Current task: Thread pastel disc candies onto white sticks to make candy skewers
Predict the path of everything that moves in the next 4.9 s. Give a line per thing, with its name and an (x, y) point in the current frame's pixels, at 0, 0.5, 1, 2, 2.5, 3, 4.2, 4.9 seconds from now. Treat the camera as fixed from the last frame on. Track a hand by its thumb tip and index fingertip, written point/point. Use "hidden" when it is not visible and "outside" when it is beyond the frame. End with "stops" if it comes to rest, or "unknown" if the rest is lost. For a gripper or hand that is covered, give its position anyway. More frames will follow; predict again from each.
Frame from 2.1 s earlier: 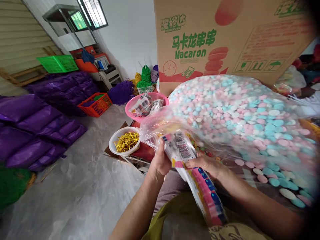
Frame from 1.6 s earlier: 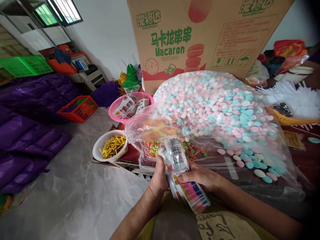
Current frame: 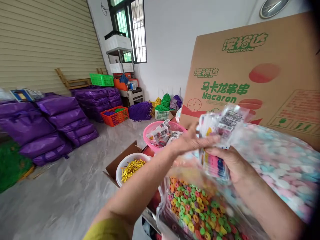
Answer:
stack of colorful printed candy wrappers: (219, 143) (214, 125) (219, 142) hidden hidden (180, 138) (172, 142) (177, 137)
bundle of clear printed wrappers: (160, 134) (160, 134) (160, 135) (162, 133) (159, 130) (160, 131) (167, 123) (170, 135)
right hand: (207, 147)/(205, 140) (205, 129)/(205, 126) (210, 144)/(209, 141) unknown

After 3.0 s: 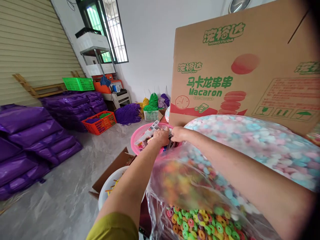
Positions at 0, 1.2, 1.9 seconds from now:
stack of colorful printed candy wrappers: (171, 141) (164, 146) (168, 141)
bundle of clear printed wrappers: (149, 135) (156, 126) (161, 140)
left hand: (168, 142)/(168, 131) (160, 129)/(160, 120) (177, 125)/(169, 115)
right hand: (165, 134)/(167, 134) (161, 131)/(161, 128) (275, 189)/(256, 178)

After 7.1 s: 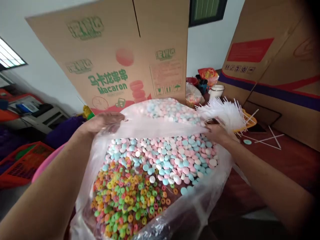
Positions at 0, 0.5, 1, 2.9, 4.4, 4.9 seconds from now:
large clear plastic bag of candies: (153, 160) (163, 155) (161, 152) (149, 149) (161, 151) (140, 144)
bunch of white sticks: hidden hidden hidden (221, 109) hidden (148, 171)
left hand: (123, 114)/(125, 118) (152, 118)/(154, 109) unknown
right hand: (201, 127)/(203, 124) (201, 120)/(199, 127) (209, 141)/(207, 134) (224, 114)/(235, 112) unknown

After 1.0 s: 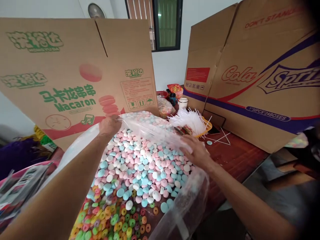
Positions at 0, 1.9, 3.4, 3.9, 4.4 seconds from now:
large clear plastic bag of candies: (140, 170) (127, 169) (140, 169) (116, 165) (116, 165)
bunch of white sticks: hidden (187, 119) hidden (123, 198) (134, 207)
right hand: (180, 150)/(178, 143) (190, 123)/(197, 120) unknown

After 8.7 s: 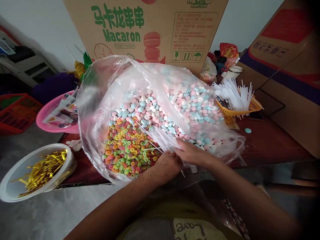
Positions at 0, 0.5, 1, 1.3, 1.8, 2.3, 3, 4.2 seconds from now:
large clear plastic bag of candies: (158, 117) (159, 127) (162, 123) stops
single white stick: hidden hidden hidden hidden (174, 137) (183, 153) (200, 140) (180, 159)
left hand: (179, 170)/(179, 168) (174, 162)/(175, 159) (180, 151)/(181, 142) (186, 166)/(185, 158) (143, 169)/(144, 169) (147, 161)/(148, 162) (152, 164)/(152, 164) (163, 153)/(163, 148)
right hand: (180, 149)/(180, 147) (212, 118)/(219, 101) (240, 112)/(244, 110) (206, 130)/(201, 126) (175, 140)/(176, 143) (187, 147)/(187, 147) (197, 141)/(198, 145) (166, 159)/(162, 159)

